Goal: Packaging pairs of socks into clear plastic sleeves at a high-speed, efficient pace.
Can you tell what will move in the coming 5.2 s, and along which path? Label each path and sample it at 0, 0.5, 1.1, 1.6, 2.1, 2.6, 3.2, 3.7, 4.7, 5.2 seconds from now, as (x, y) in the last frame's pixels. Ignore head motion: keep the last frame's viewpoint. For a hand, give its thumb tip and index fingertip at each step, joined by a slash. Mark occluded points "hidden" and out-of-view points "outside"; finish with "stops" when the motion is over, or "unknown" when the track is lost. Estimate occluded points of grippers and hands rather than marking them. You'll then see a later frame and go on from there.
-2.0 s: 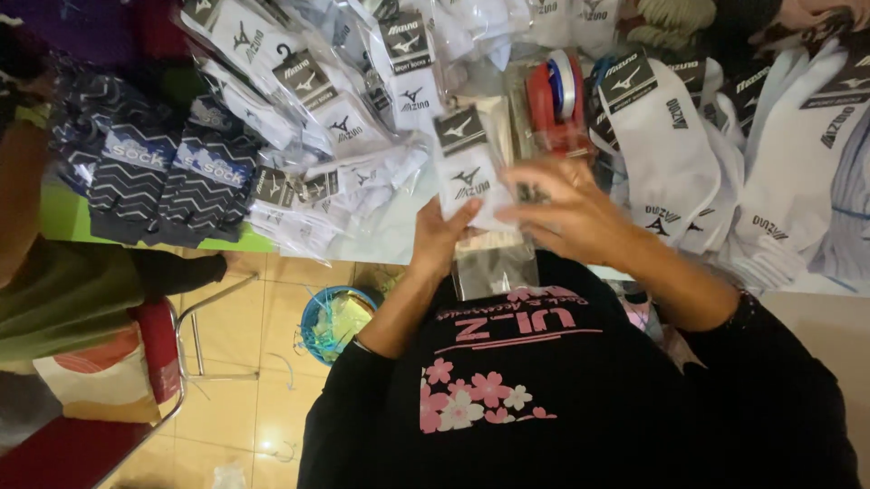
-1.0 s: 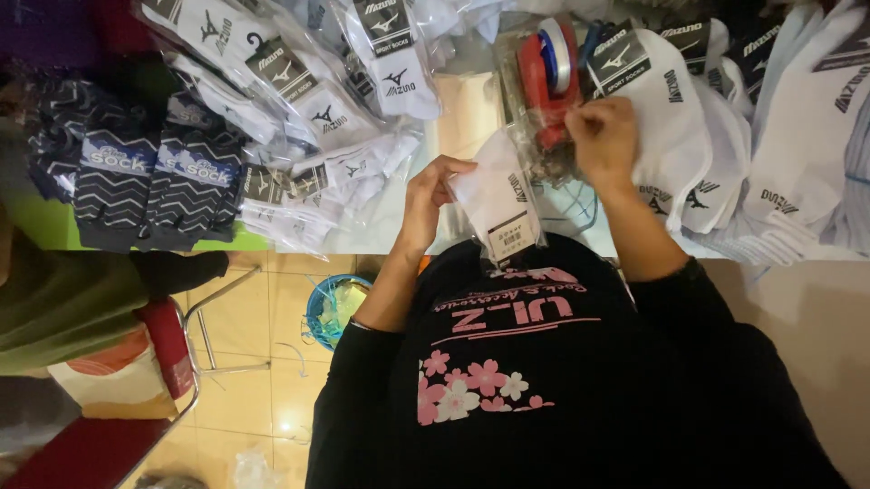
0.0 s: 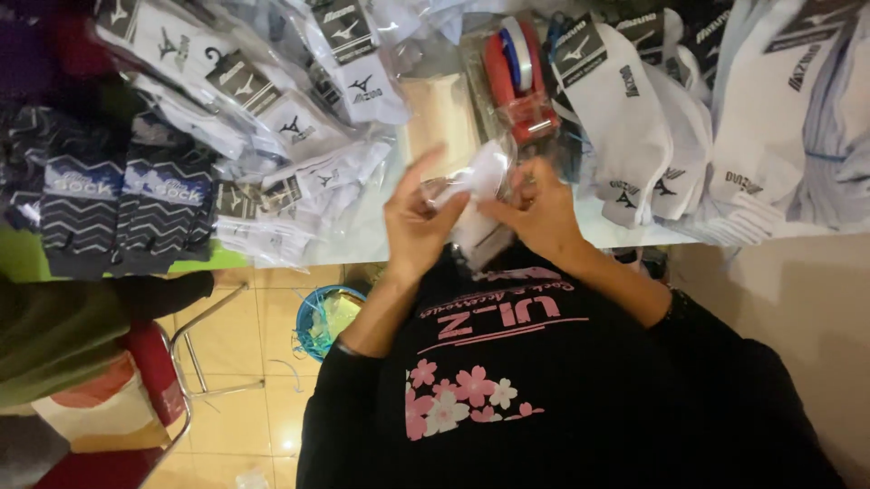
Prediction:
white sock pair in clear sleeve: (478, 201) (187, 66) (184, 85) stops
white Mizuno sock pair: (617, 111) (617, 111) (594, 139) (571, 120) (462, 210) (464, 210) (439, 211) (434, 186) (432, 154) (436, 184)
clear plastic sleeve: hidden hidden (445, 158) (442, 166) (382, 127) (364, 124) (391, 112) (410, 127) (428, 144) (439, 187)
left hand: (462, 192)/(439, 156) (382, 160)/(357, 143) (406, 185)/(397, 199) (433, 189)/(447, 184) (346, 121)/(347, 130) (332, 132)/(348, 136) (398, 137)/(406, 116) (386, 158)/(429, 127) (418, 172)/(468, 165) (415, 138)/(416, 143)
right hand: (485, 206)/(515, 187) (639, 207)/(611, 200) (591, 149)/(625, 133) (575, 161)/(597, 132) (494, 234)/(469, 195) (493, 219)/(470, 175) (448, 215)/(429, 165) (443, 195)/(449, 157) (525, 238)/(461, 212) (458, 293)/(450, 281)

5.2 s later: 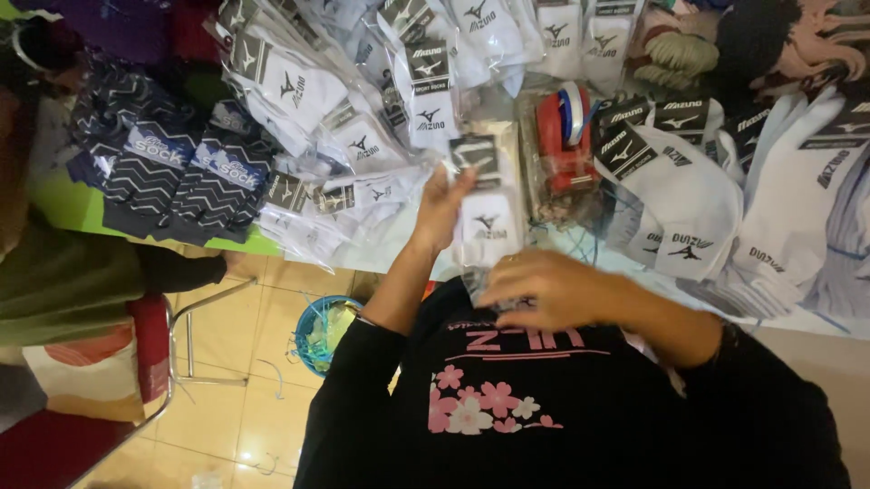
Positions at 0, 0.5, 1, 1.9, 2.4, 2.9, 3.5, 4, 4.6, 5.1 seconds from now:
white Mizuno sock pair: (485, 206) (557, 216) (548, 207) (507, 242) (531, 238) (402, 111) (327, 46) stops
clear plastic sleeve: (485, 211) (552, 222) (544, 204) (508, 247) (532, 240) (402, 111) (327, 46) stops
white Mizuno sock pair: (680, 187) (680, 187) (680, 187) (680, 187) (680, 187) (695, 185) (677, 190) (662, 224) (628, 210) (519, 217)
clear plastic sleeve: hidden hidden hidden hidden hidden hidden (490, 194) (490, 194) (481, 205) (408, 152)
left hand: (471, 164)/(469, 169) (537, 267)/(532, 223) (462, 200)/(478, 185) (454, 201)/(476, 200) (512, 216)/(507, 209) (406, 138)/(345, 120) (444, 219)/(443, 213) (458, 221)/(451, 231) (461, 222)/(462, 226) (376, 136)/(384, 149)
right hand: (492, 308)/(486, 295) (579, 138)/(587, 147) (573, 212)/(561, 186) (581, 179)/(584, 177) (582, 187)/(571, 193) (659, 274)/(685, 240) (691, 247)/(695, 229) (685, 244)/(688, 201) (632, 246)/(644, 212) (545, 252)/(530, 216)

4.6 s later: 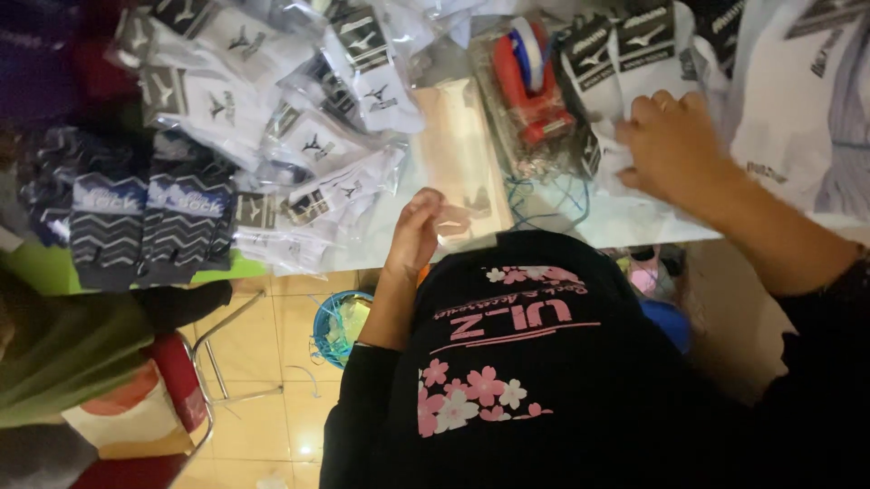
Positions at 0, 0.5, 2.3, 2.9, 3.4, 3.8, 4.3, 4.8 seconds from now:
white Mizuno sock pair: (612, 147) (494, 190) (428, 114) (425, 191) (449, 211) (504, 147) (501, 202) (490, 188)
clear plastic sleeve: (455, 177) (361, 141) (426, 112) (431, 196) (453, 221) (502, 155) (499, 195) (490, 188)
left hand: (438, 200)/(440, 204) (320, 133)/(334, 145) (443, 140)/(479, 127) (402, 147)/(399, 130) (453, 180)/(439, 145) (491, 208)/(485, 182) (440, 199)/(441, 149) (431, 167)/(454, 164)
right hand: (623, 184)/(630, 144) (527, 219)/(502, 184) (476, 187)/(439, 153) (470, 273)/(464, 269) (463, 165)/(465, 155) (533, 49)/(546, 34) (519, 153)/(515, 133) (557, 93)/(564, 96)

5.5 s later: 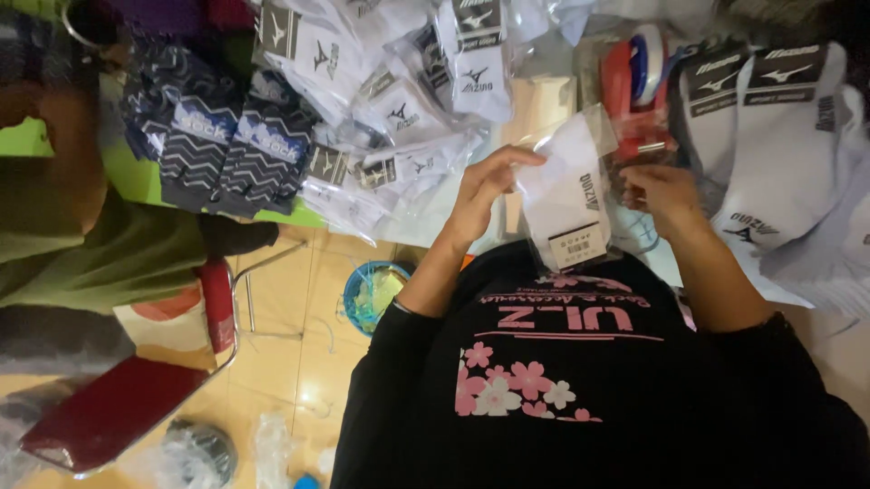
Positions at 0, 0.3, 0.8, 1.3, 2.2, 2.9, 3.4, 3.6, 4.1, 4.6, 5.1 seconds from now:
white Mizuno sock pair: (565, 194) (560, 193) (558, 159) (439, 7) stops
clear plastic sleeve: (565, 194) (560, 193) (558, 159) (439, 7) stops
white Mizuno sock pair: (778, 149) (778, 149) (778, 149) (778, 149) (749, 160) (757, 112) (544, 211) (557, 217) (553, 204) (539, 195) (497, 138)
clear plastic sleeve: hidden hidden hidden (536, 154) (534, 174) (516, 180) (468, 124) (469, 151) (492, 133) (533, 112) (480, 84)
left hand: (516, 171)/(546, 152) (539, 170)/(542, 157) (527, 169)/(493, 122) (509, 181)/(488, 168) (510, 181)/(503, 188) (485, 160)/(504, 156) (441, 121)/(446, 133) (457, 129)/(464, 141) (475, 137)/(491, 109) (522, 155)/(508, 99) (480, 113)/(524, 109)
right hand: (627, 170)/(624, 175) (599, 204)/(595, 207) (598, 211)/(628, 213) (723, 219)/(702, 196) (732, 188)/(771, 152) (725, 147)/(775, 123) (569, 233)/(558, 191) (579, 233)/(557, 189) (574, 218)/(562, 189) (555, 211)/(548, 171) (523, 199)/(508, 186)

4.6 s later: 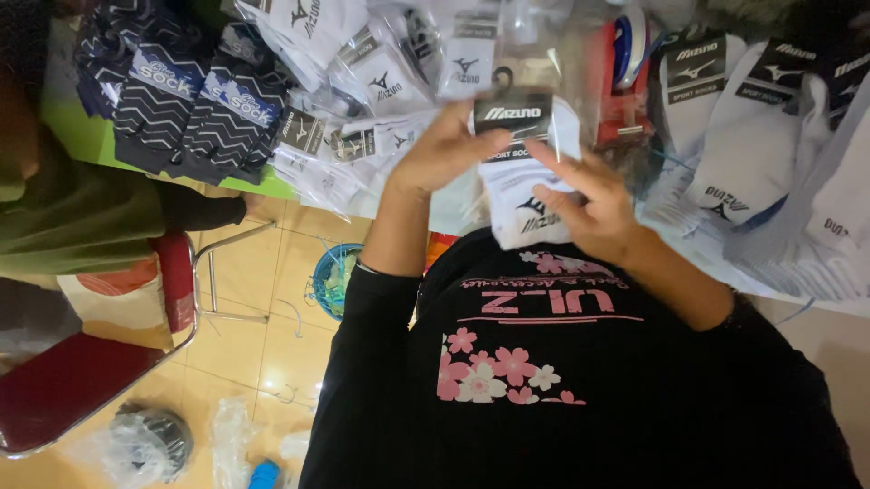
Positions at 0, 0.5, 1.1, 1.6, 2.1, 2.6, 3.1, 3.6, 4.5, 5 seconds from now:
white Mizuno sock pair: (526, 170) (487, 110) (474, 86) (487, 110) (521, 186) (559, 124) (556, 204) (547, 178) (570, 180) outside
clear plastic sleeve: (523, 88) (470, 56) (473, 82) (487, 130) (517, 195) (555, 133) (555, 194) (547, 178) (570, 180) outside
left hand: (511, 130)/(499, 73) (470, 87)/(514, 86) (485, 112)/(508, 119) (434, 89)/(453, 99) (512, 158)/(518, 131) (528, 194)/(530, 160) (525, 178)/(530, 126) (499, 137)/(525, 137) (557, 179)/(564, 146) (445, 59)/(408, 25)
right hand: (540, 189)/(536, 148) (508, 177)/(494, 161) (526, 182)/(493, 121) (501, 226)/(501, 229) (522, 103)/(526, 101) (624, 53)/(619, 41) (598, 155)/(593, 134) (632, 108)/(640, 114) (563, 175)/(600, 167) (786, 280)/(859, 249)

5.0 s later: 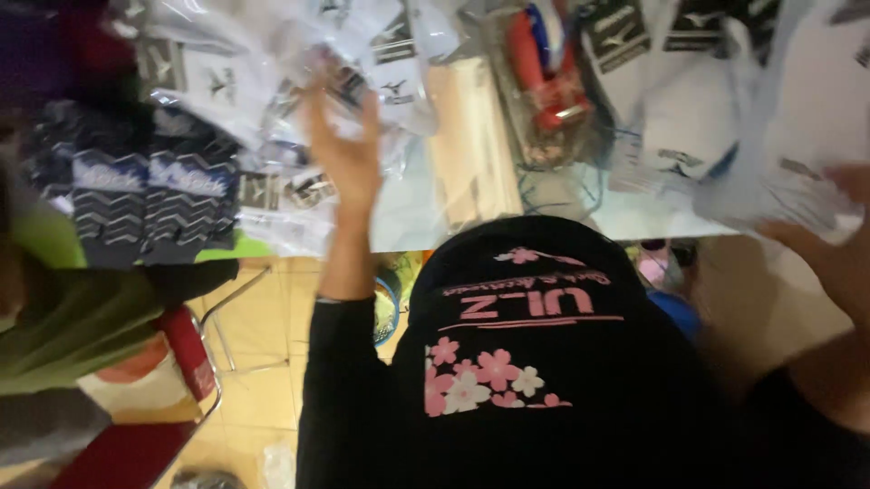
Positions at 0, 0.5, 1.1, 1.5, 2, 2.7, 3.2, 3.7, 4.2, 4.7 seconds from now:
white Mizuno sock pair: (265, 34) outside outside outside outside outside outside outside outside hidden
clear plastic sleeve: (265, 34) outside outside outside outside outside outside outside outside hidden
white Mizuno sock pair: hidden (831, 96) (779, 146) (735, 141) (487, 188) (433, 137) (435, 95) (425, 119) (419, 184) (500, 148)
clear plastic sleeve: (469, 140) (469, 140) (496, 176) (434, 136) (464, 99) (396, 76) (426, 84) (428, 117) (424, 195) (499, 156)
left hand: (370, 94)/(323, 74) (442, 184)/(418, 169) (475, 185)/(470, 182) (419, 117)/(433, 124) (452, 145)/(457, 70) (345, 94)/(414, 51) (463, 128)/(484, 119) (417, 150)/(481, 133) (405, 135)/(399, 114) (482, 218)/(476, 195)
right hand: (766, 222)/(831, 175) (818, 174)/(827, 153) (773, 156)/(847, 129) (743, 166)/(843, 101) (503, 193)/(490, 151) (447, 209)/(434, 175) (476, 144)/(431, 116) (491, 169)/(472, 170) (452, 265)/(447, 252) (512, 34)/outside

